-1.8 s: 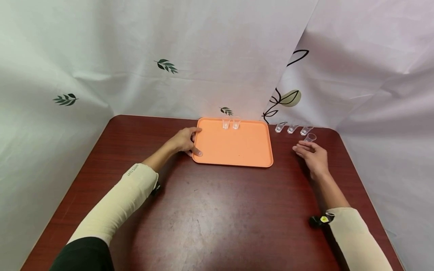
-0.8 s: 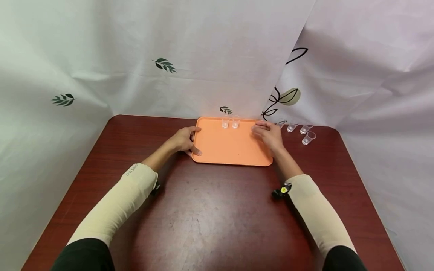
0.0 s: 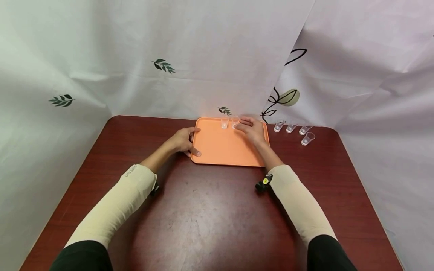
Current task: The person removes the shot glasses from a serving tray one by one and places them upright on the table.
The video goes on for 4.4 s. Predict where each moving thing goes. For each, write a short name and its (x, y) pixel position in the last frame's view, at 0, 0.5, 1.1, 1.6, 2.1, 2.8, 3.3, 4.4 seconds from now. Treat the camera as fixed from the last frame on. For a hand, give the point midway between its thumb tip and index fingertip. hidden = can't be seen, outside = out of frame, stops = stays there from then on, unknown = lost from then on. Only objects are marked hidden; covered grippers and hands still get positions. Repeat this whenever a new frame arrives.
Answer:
clear shot glass: (235, 123) (235, 124) (239, 127) (246, 131) (255, 135) (267, 140) (276, 140) (294, 137)
right hand: (236, 121) (232, 120) (236, 123) (244, 126) (252, 131) (265, 136) (276, 136) (294, 134)

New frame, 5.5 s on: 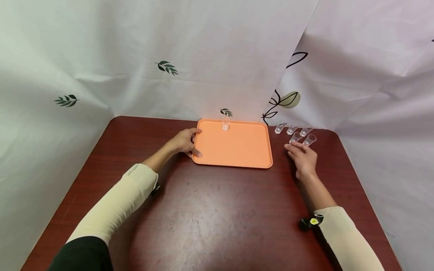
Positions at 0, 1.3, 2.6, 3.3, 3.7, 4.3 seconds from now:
clear shot glass: (226, 125) (226, 125) (224, 127) (243, 134) (263, 136) (279, 139)
right hand: (287, 143) (243, 129) (220, 123) (240, 128) (261, 130) (278, 132)

